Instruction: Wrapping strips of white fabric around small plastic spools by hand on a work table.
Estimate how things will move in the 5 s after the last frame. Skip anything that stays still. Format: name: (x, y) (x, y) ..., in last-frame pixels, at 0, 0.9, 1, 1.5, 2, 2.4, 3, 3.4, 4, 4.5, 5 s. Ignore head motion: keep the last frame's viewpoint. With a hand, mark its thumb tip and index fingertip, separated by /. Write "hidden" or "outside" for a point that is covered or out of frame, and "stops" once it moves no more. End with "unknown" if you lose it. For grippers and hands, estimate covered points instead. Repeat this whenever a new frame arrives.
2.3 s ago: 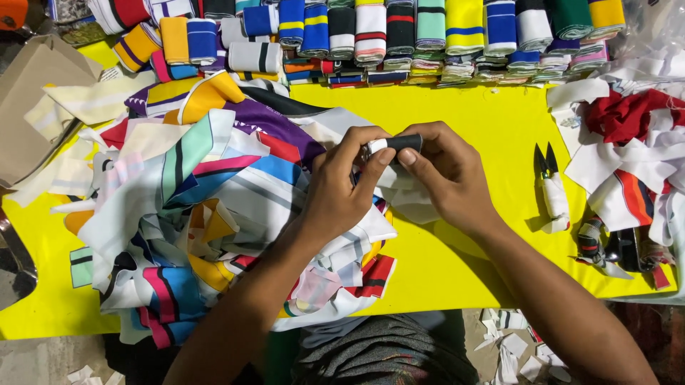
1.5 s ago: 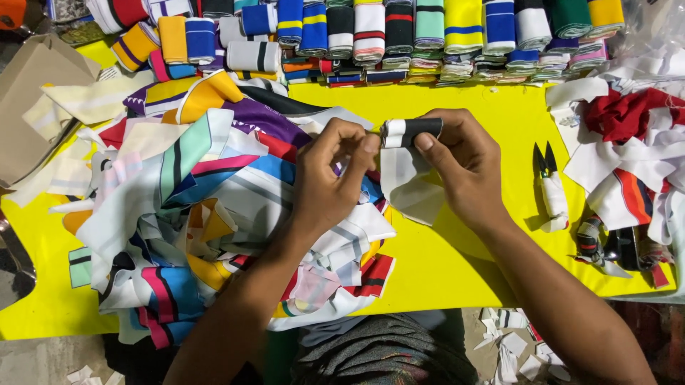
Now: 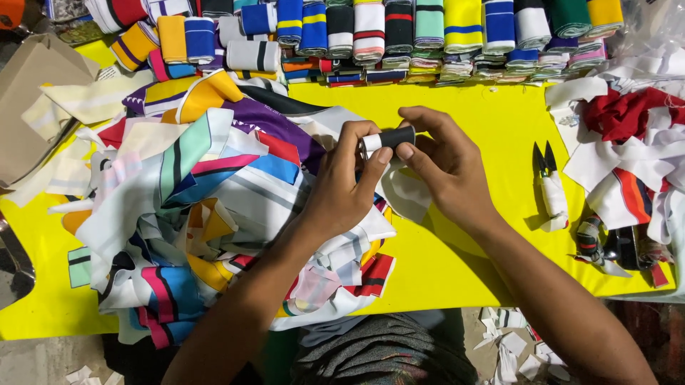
black and white fabric roll: (387, 140) (404, 134) (399, 138) (388, 139) (390, 148) (386, 141) (389, 142) (387, 141) (387, 143) stops
left hand: (382, 151)/(380, 136) (361, 137)/(371, 118) (382, 150)/(382, 118) (374, 151)/(379, 132) (371, 162)/(382, 132) (384, 153)/(379, 124) (383, 152)/(383, 135) (382, 150)/(384, 131) (380, 147)/(376, 115) (377, 151)/(383, 137) (379, 157)/(377, 140)
right hand: (405, 148)/(403, 114) (417, 139)/(409, 122) (413, 142)/(405, 125) (409, 148)/(396, 129) (418, 148)/(404, 133) (409, 150)/(407, 116) (406, 152)/(398, 127) (408, 152)/(399, 127) (406, 151)/(397, 133) (403, 152)/(396, 133) (400, 155)/(387, 142)

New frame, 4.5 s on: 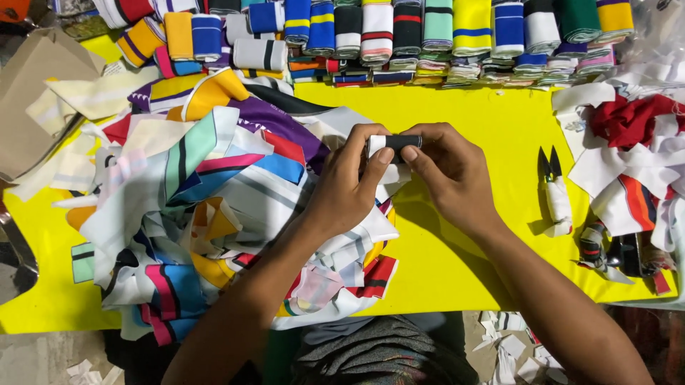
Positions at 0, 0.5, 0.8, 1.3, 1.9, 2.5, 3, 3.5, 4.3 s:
black and white fabric roll: (394, 147) (391, 148) (393, 142) (398, 138) (390, 135) (399, 136) (401, 141) (398, 139) (404, 135)
left hand: (384, 152)/(390, 138) (386, 158)/(384, 141) (384, 152)/(385, 136) (367, 140)/(388, 119) (382, 143)/(385, 118) (386, 145)/(383, 126) (385, 148)/(386, 128) (392, 150)/(386, 133) (394, 149)/(392, 133)
right hand: (409, 153)/(403, 134) (406, 157)/(393, 143) (409, 154)/(398, 136) (419, 147)/(417, 123) (410, 150)/(407, 107) (411, 148)/(405, 123) (407, 152)/(402, 131) (412, 148)/(420, 118) (418, 142)/(425, 117)

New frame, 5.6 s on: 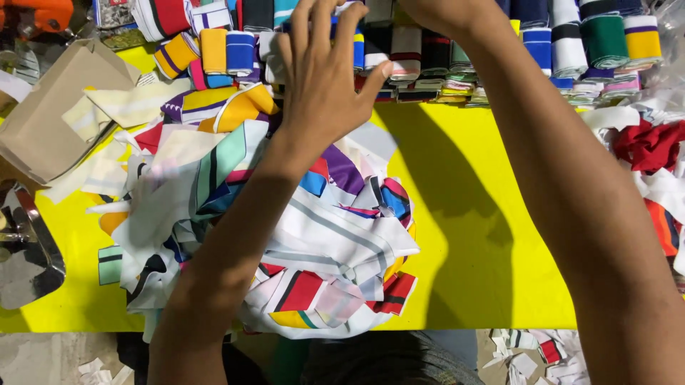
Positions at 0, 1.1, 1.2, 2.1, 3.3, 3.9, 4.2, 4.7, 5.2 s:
long white fabric strip: hidden hidden hidden hidden (457, 193) (466, 196) (457, 202) (446, 179) (435, 164)
left hand: (389, 64)/(363, 14) (390, 60)/(375, 32) (392, 57)/(375, 31) (396, 65)/(402, 37) (413, 201)/(399, 186) (440, 244)/(442, 239) (440, 262)/(446, 256) (444, 176)/(459, 166) (421, 145)/(413, 172)

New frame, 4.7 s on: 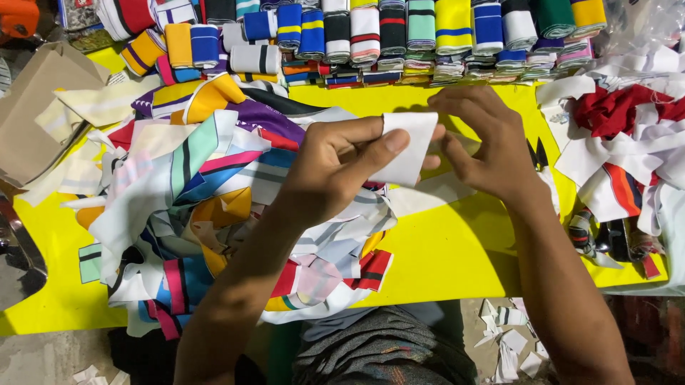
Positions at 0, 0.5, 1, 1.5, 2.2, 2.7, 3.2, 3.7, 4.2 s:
long white fabric strip: (407, 150) (401, 140) (404, 135) (402, 141) (405, 145) (401, 141) (403, 143) (402, 152) (402, 144)
left hand: (402, 144)/(420, 137) (383, 120)/(381, 149) (378, 139)/(372, 165) (390, 141)/(393, 134) (390, 144)/(395, 143) (388, 144)/(391, 136) (384, 142)/(394, 131) (378, 144)/(392, 142) (388, 146)/(393, 138)
right hand: (441, 135)/(429, 116) (425, 158)/(422, 176) (439, 145)/(414, 122) (415, 144)/(413, 132) (409, 145)/(405, 128) (406, 143)/(402, 130) (418, 142)/(410, 127) (420, 143)/(413, 136) (413, 142)/(411, 115)

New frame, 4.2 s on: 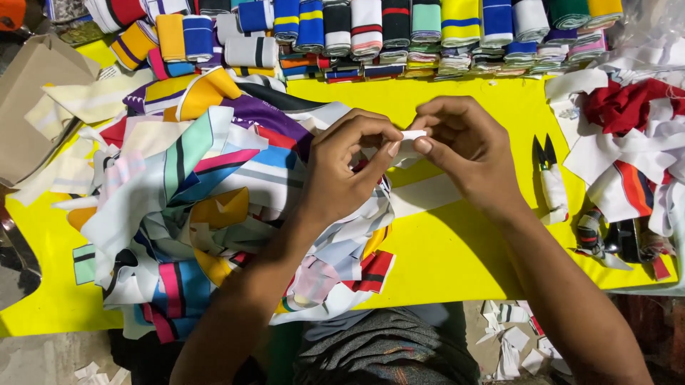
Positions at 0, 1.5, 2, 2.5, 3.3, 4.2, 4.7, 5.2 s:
long white fabric strip: (409, 142) (406, 146) (408, 139) (405, 137) (404, 138) (393, 128) stops
left hand: (395, 144)/(400, 137) (382, 142)/(396, 137) (396, 146)/(397, 132) (397, 144)/(398, 135) (394, 143)/(398, 131) (385, 129)/(389, 122) (387, 132)/(394, 126) (383, 129)/(391, 121)
right hand: (420, 140)/(418, 112) (425, 141)/(415, 128) (421, 138)/(416, 109) (413, 145)/(412, 131) (413, 142)/(409, 126) (410, 136)/(398, 95) (408, 139)/(400, 107) (409, 139)/(408, 110)

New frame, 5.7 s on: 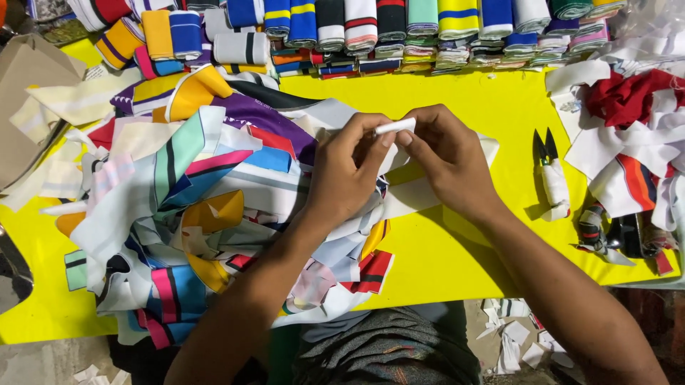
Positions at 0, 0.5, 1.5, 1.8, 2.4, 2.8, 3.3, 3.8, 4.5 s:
long white fabric strip: (395, 129) (402, 133) (398, 134) (400, 131) (393, 132) (400, 129) (400, 139) (398, 135) (388, 144)
left hand: (387, 132)/(391, 124) (391, 140)/(394, 127) (390, 139)/(393, 117) (391, 138)/(392, 130) (390, 137)/(389, 128) (391, 138)/(389, 125) (372, 130)/(387, 124) (386, 136)/(384, 112) (401, 145)/(394, 112)

